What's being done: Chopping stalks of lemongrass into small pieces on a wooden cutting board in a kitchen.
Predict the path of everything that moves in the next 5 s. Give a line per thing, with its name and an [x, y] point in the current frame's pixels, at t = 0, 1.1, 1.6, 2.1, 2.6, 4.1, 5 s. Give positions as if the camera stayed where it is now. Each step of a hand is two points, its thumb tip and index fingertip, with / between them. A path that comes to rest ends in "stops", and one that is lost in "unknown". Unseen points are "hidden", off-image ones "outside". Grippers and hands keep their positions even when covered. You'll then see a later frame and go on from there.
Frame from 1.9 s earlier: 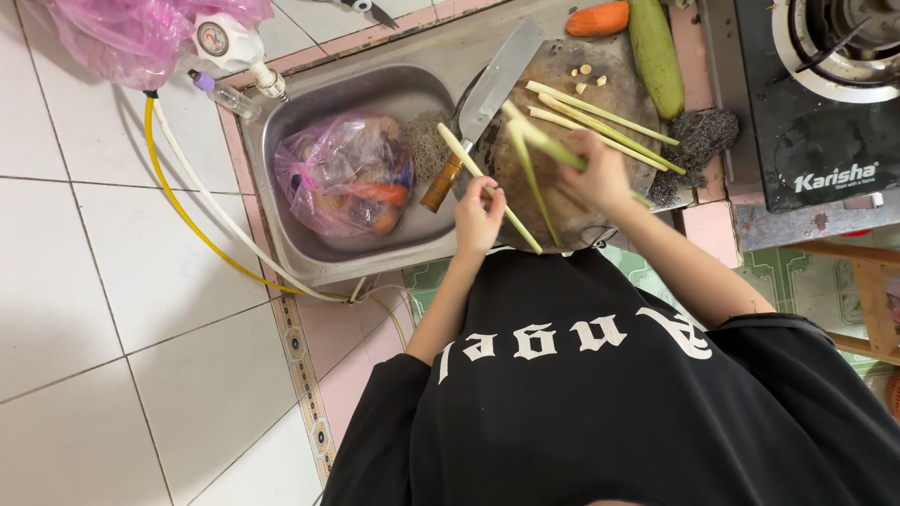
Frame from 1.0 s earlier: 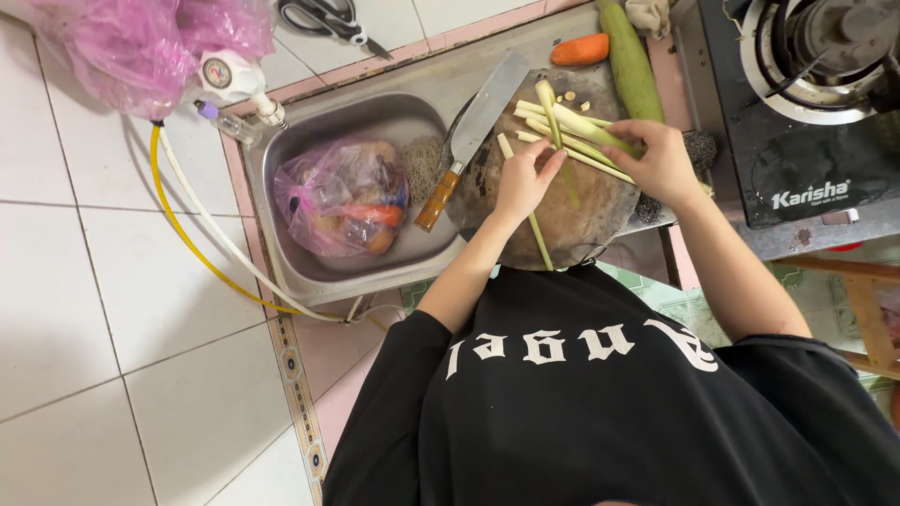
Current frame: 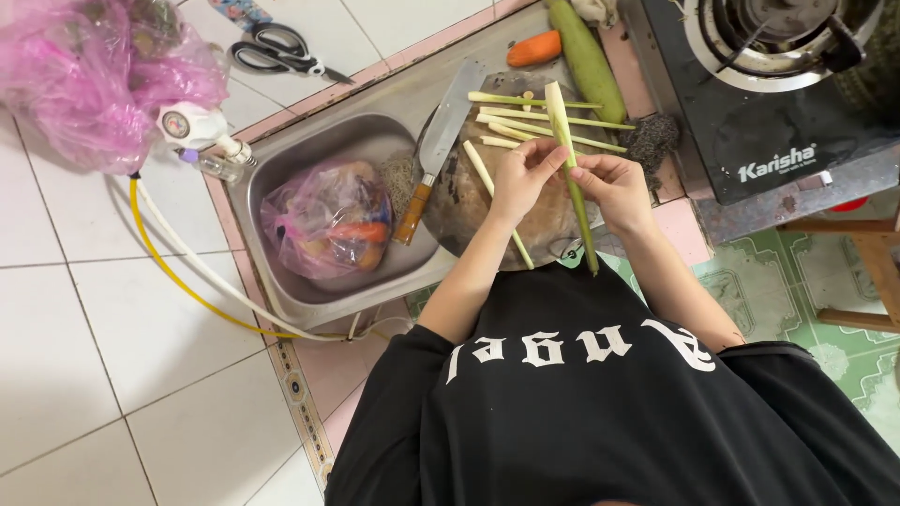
long thick lemongrass stalk: [571, 171] [561, 171] [551, 176] [558, 182] [553, 170] [598, 123] [452, 105]
left hand: [565, 151]/[564, 150] [549, 158]/[546, 155] [518, 135]/[517, 118] [516, 152]/[528, 132] [513, 134]/[523, 118] [548, 191]/[560, 189] [443, 168]/[464, 177]
right hand: [574, 171]/[568, 164] [567, 171]/[563, 163] [554, 184]/[551, 166] [559, 196]/[558, 173] [556, 181]/[558, 168] [575, 145]/[572, 132] [590, 105]/[598, 93]

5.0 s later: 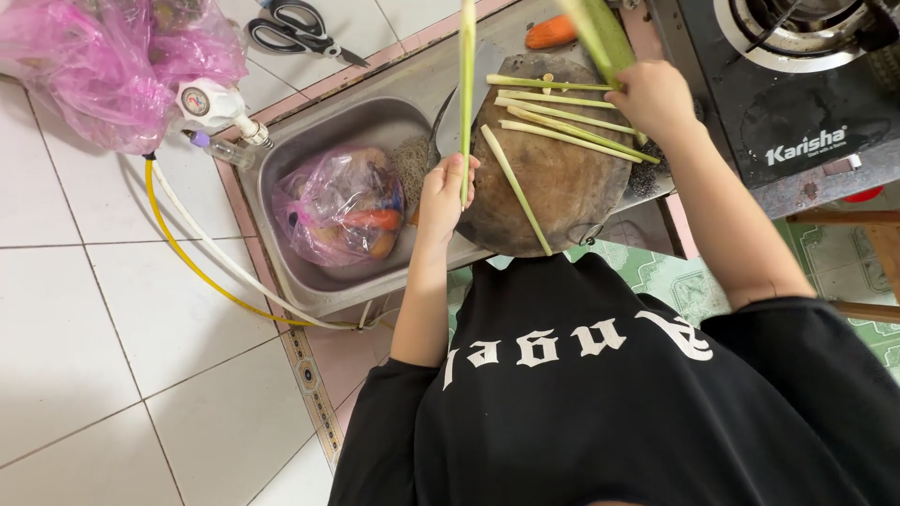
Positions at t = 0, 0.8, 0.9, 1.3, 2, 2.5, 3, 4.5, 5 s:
long thick lemongrass stalk: [467, 91] [549, 102] [562, 100] [577, 96] [545, 159] [635, 121] [637, 121] [635, 123] [661, 108]
wide green lemongrass sheath: [596, 35] [587, 91] stops
left hand: [456, 156]/[477, 167] [496, 166]/[532, 166] [511, 185]/[520, 172] [533, 202]/[525, 196] [406, 114]/[414, 115] [537, 180]/[536, 185] [581, 209]/[576, 212] [524, 68]/[522, 64] [605, 205]/[587, 208]
right hand: [606, 94]/[615, 82] [540, 129]/[525, 129] [559, 118]/[542, 120] [559, 125]/[550, 123] [570, 192]/[547, 196] [620, 160]/[598, 137] [615, 165]/[598, 142] [623, 211]/[611, 185] [622, 179]/[620, 150]

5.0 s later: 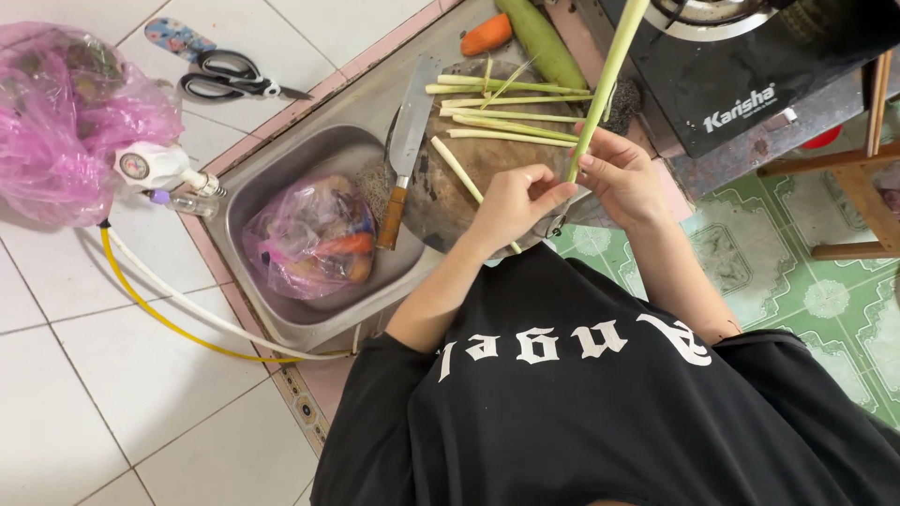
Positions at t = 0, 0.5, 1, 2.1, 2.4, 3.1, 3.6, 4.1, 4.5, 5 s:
cleaver with wooden handle: [408, 146] [408, 146] [408, 146] [408, 146] [408, 146] [457, 179] [451, 220] [452, 218] [384, 250] [393, 258]
slim pale lemongrass stalk: [474, 193] [474, 193] [515, 196] [554, 209] [559, 142] [533, 137] stops
long thick lemongrass stalk: [607, 82] [618, 95] [609, 175] [630, 170] [634, 144] [569, 197] [523, 181] [529, 181] stops
left hand: [572, 186]/[557, 191] [548, 195]/[542, 191] [515, 183]/[509, 182] [565, 202]/[568, 200] [558, 131]/[569, 140] [444, 212]/[415, 179] [467, 260]/[448, 241] [473, 259]/[455, 232] [425, 292]/[399, 270] [425, 299]/[402, 279]
right hand: [586, 157]/[579, 130] [625, 135]/[703, 86] [610, 194]/[608, 177] [643, 189]/[630, 170] [647, 169]/[643, 149] [564, 205]/[563, 191] [521, 190]/[520, 178] [520, 192]/[521, 182] [460, 206]/[446, 194] [505, 112]/[507, 103]

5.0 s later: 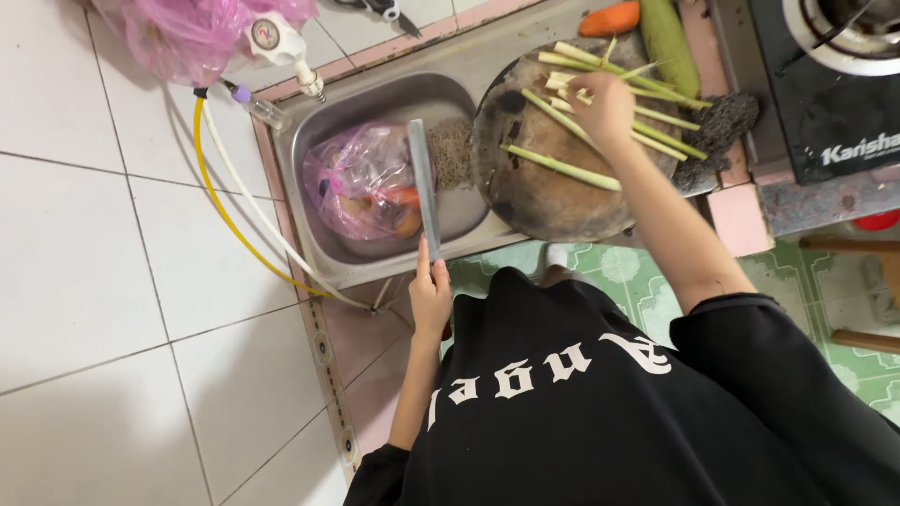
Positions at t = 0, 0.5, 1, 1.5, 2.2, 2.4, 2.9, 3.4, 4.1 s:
cleaver with wooden handle: [426, 208] [480, 142] [502, 121] stops
slim pale lemongrass stalk: [574, 128] [585, 116] [603, 125] [584, 174] [520, 115] [524, 110] [557, 96] stops
long thick lemongrass stalk: [562, 169] [562, 169] [595, 162] [630, 159] [540, 138] [550, 135] [662, 74] stops
pale yellowish lemongrass stalk: [630, 134] [630, 134] [630, 134] [630, 134] [632, 125] [636, 129] [624, 133] [617, 159] [635, 155]
left hand: [440, 261]/[421, 235] [480, 189]/[466, 165] [559, 176]/[572, 146] [602, 170]/[634, 145] [532, 154]/[518, 114] [553, 139]/[542, 112] [608, 97]/[609, 80] [584, 96]/[588, 101] [613, 104]/[622, 101]
right hand: [569, 95]/[573, 87] [595, 117]/[601, 107] [631, 136]/[620, 133] [630, 157]/[612, 151] [625, 123]/[630, 118] [633, 120]/[634, 115] [639, 153]/[620, 157] [630, 179]/[609, 181] [650, 166]/[628, 187]

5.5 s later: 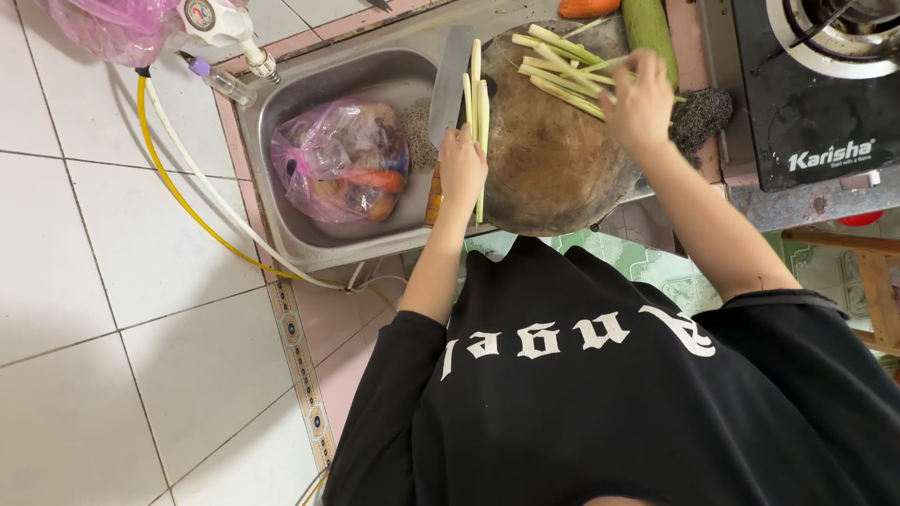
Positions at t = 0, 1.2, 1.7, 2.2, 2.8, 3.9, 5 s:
pale yellowish lemongrass stalk: [482, 148] [528, 146] stops
green-tipped lemongrass stalk: [605, 96] [557, 138] [617, 171] [628, 151] [633, 167] [595, 159] [598, 161]
thin lemongrass peel strip: hidden hidden [510, 105] [587, 104] [587, 97] stops
left hand: [476, 144]/[468, 125] [549, 126]/[549, 111] [453, 60]/[457, 55] [577, 82]/[577, 90] [474, 17]/[478, 52] [579, 92]/[585, 113] [547, 91]/[553, 110]
right hand: [606, 90]/[616, 77] [571, 142]/[555, 142] [623, 176]/[613, 180] [630, 164]/[627, 158] [644, 171]/[625, 175] [601, 160]/[576, 175] [594, 168]/[587, 170]

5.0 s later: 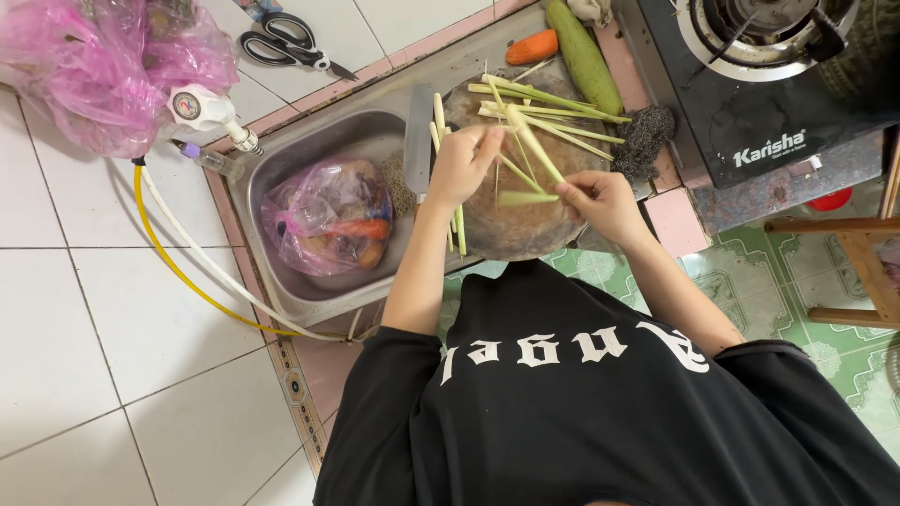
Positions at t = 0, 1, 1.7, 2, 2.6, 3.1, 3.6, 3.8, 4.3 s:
green-tipped lemongrass stalk: [561, 183] [598, 184] [570, 187] [570, 200] [578, 192] [567, 176] [592, 180] [604, 177] [628, 189]
narrow green lemongrass peel: [529, 198] [635, 254] [480, 211] [461, 152] [529, 190] stops
left hand: [501, 129]/[512, 144] [452, 114]/[453, 113] [511, 128]/[511, 142] [417, 75]/[427, 63] [517, 125]/[527, 105] [544, 145]/[528, 153] [537, 143]/[532, 154] [537, 138]/[534, 158] [529, 181]/[520, 201]
right hand: [560, 189]/[555, 191] [601, 187]/[584, 196] [575, 192]/[567, 203] [575, 208]/[571, 216] [586, 196]/[566, 199] [550, 170]/[545, 161] [556, 170]/[562, 154] [563, 171]/[565, 150] [577, 195]/[581, 176]

